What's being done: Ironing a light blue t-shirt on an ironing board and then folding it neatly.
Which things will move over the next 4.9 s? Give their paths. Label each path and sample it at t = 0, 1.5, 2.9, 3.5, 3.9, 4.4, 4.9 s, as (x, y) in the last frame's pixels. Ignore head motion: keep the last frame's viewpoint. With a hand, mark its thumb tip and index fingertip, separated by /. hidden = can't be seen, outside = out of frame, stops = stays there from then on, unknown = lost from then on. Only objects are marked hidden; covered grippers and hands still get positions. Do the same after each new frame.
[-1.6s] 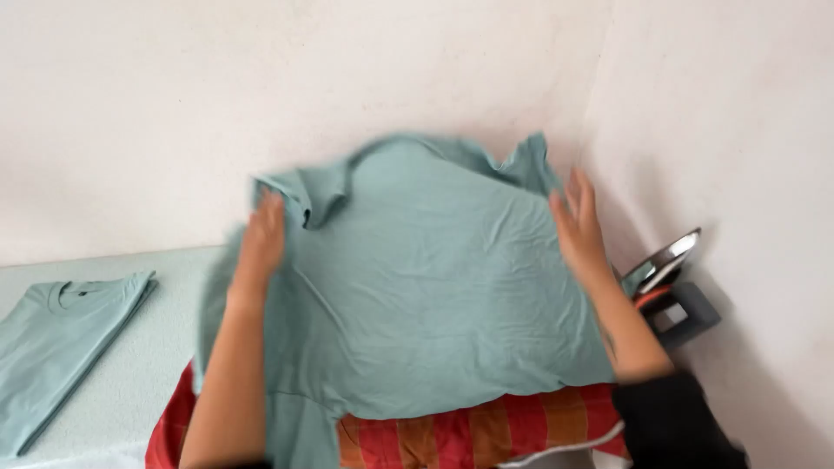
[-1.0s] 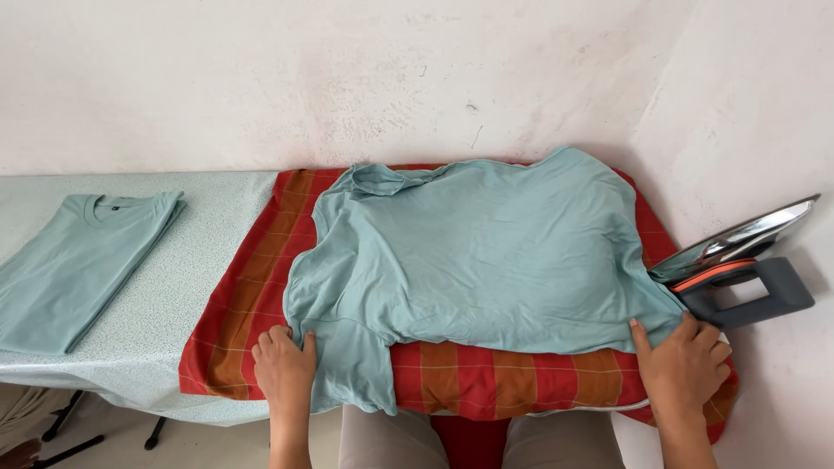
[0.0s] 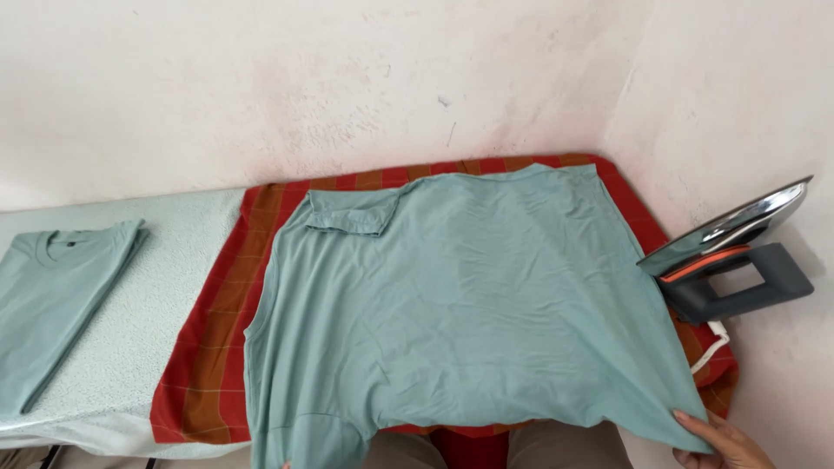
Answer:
light blue t-shirt: (463, 306) (426, 213) (441, 282) (442, 283) (439, 286) (418, 296) (418, 296)
clothes iron: (727, 257) (727, 257) (727, 257) (727, 257) (727, 257) (702, 240) (568, 296)
right hand: (681, 414)/(680, 405) (656, 235)/(647, 227) (669, 324)/(679, 333) (678, 336)/(694, 343) (687, 339)/(735, 340) (709, 247)/(726, 254) (537, 294)/(571, 280)

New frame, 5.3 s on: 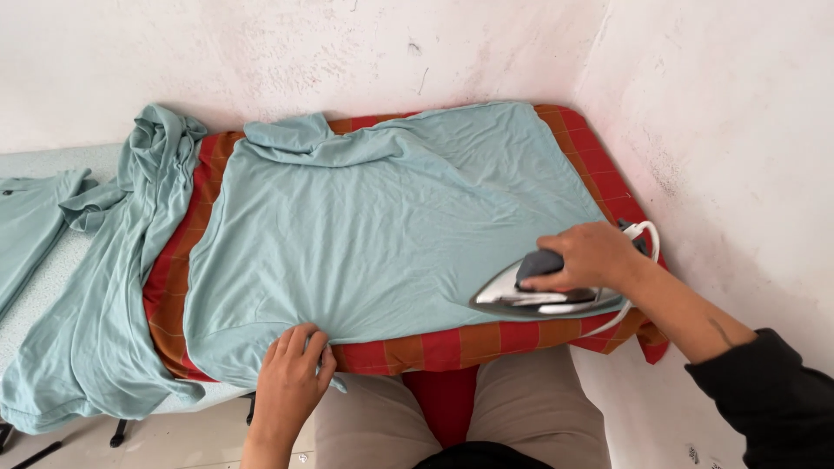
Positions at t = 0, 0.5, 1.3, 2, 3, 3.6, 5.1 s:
light blue t-shirt: (397, 241) (397, 241) (398, 214) (417, 232) (396, 240) stops
clothes iron: (550, 287) (529, 277) (403, 271) (316, 275) (410, 252) (547, 249) (486, 269)
left hand: (320, 345)/(321, 347) (307, 329)/(300, 328) (192, 256)/(179, 259) (198, 277)/(184, 292) (246, 284)/(207, 277) (241, 284)/(204, 277) (239, 287)/(205, 280)
right hand: (527, 285)/(557, 261) (501, 277)/(539, 258) (360, 274)/(390, 250) (265, 272)/(296, 245) (366, 227)/(405, 219) (514, 241)/(544, 222) (443, 256)/(478, 240)

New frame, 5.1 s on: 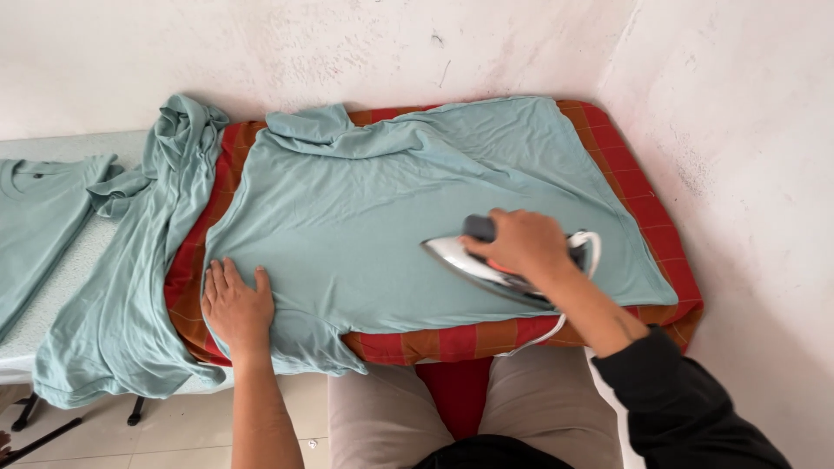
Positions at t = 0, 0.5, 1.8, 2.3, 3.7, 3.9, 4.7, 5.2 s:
light blue t-shirt: (424, 228) (424, 228) (424, 228) (424, 228) (397, 232) (391, 233) (422, 229) (422, 229)
clothes iron: (502, 261) (600, 224) (473, 220) (388, 202) (333, 164) (326, 149) (427, 234) (497, 216)
left hand: (259, 271)/(226, 264) (258, 270)/(225, 263) (260, 271)/(227, 264) (261, 269)/(230, 262) (250, 167)/(241, 168) (256, 168)/(238, 158) (295, 164)/(263, 157) (329, 149)/(313, 131)
right hand: (461, 245)/(495, 231) (564, 199)/(599, 195) (441, 212)/(472, 201) (351, 200)/(381, 185) (303, 161)/(326, 144) (285, 136)/(318, 130) (396, 227)/(432, 215) (467, 220)/(492, 201)

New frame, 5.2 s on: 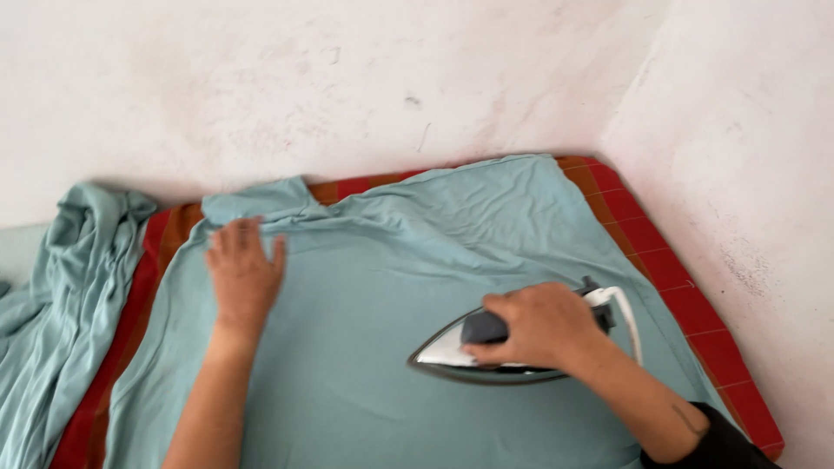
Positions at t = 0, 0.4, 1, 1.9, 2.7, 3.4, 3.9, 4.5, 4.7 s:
light blue t-shirt: (410, 332) (420, 301) (437, 287) (448, 273) (426, 311) (412, 316) (421, 321) (429, 328) (413, 332)
clothes iron: (508, 341) (508, 332) (519, 324) (533, 314) (574, 264) (555, 231) (544, 185) (497, 196) (492, 224)
left hand: (284, 240)/(261, 220) (455, 181)/(438, 172) (461, 165)/(469, 153) (517, 160)/(521, 148) (435, 150)/(437, 156) (359, 173)/(355, 169) (302, 203)/(308, 190) (285, 187)/(277, 179) (216, 231)/(196, 230)
right hand: (470, 353)/(499, 316) (466, 349)/(499, 321) (473, 337)/(499, 322) (485, 318)/(508, 301) (535, 261)/(564, 251) (512, 221)/(546, 209) (504, 171)/(544, 171) (455, 174)/(500, 179) (463, 234)/(483, 207)

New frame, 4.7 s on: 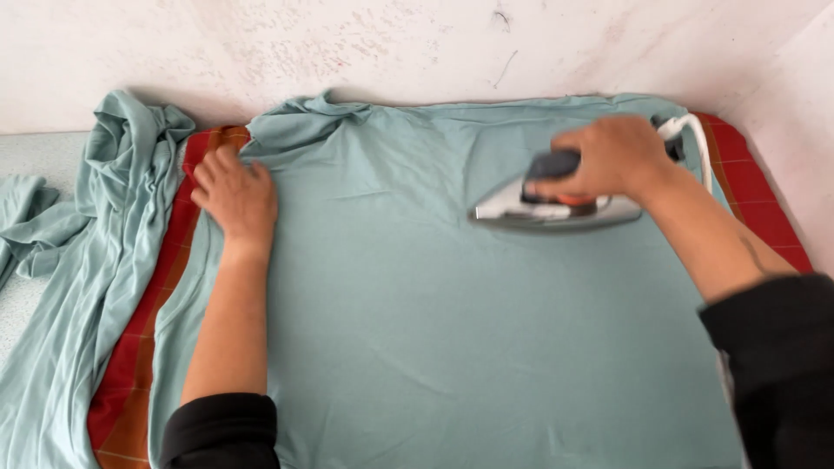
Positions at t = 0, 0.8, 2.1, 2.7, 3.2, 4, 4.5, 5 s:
light blue t-shirt: (456, 293) (431, 293) (396, 302) (453, 313) stops
clothes iron: (573, 191) (480, 147) (359, 157) (474, 175) (654, 233) (565, 244) (465, 257) (368, 261)
left hand: (259, 162)/(237, 159) (244, 168)/(226, 170) (230, 151)/(216, 153) (291, 164)/(262, 148) (317, 208)/(300, 195) (303, 358)/(273, 320) (309, 361)/(279, 324) (310, 363)/(278, 326)
right hand: (536, 200)/(564, 168) (434, 117)/(476, 120) (311, 140)/(358, 136) (430, 149)/(479, 146) (602, 202)/(653, 183) (509, 207)/(559, 212) (412, 236)/(467, 232) (299, 252)/(356, 232)

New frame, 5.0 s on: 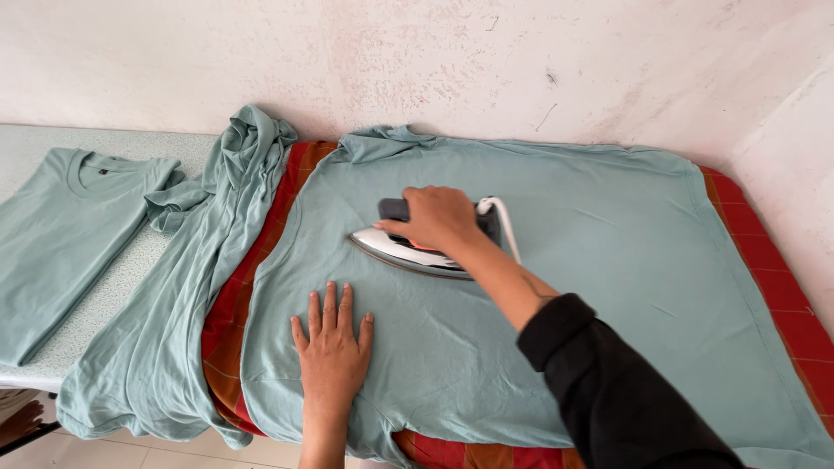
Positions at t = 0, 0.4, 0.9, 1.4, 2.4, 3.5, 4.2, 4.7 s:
clothes iron: (426, 240) (451, 221) (655, 239) (699, 359) (599, 295) (475, 372) (695, 252) (807, 280)
left hand: (368, 318)/(346, 287) (367, 318)/(345, 286) (368, 316)/(348, 288) (366, 315)/(344, 287) (365, 311)/(345, 286) (347, 308)/(336, 286) stops
right hand: (376, 224)/(419, 217) (420, 183)/(444, 182) (644, 192)/(678, 197) (664, 353)/(696, 327) (565, 267)/(599, 267) (437, 377)/(461, 333) (679, 199)/(702, 220) (833, 234)/outside

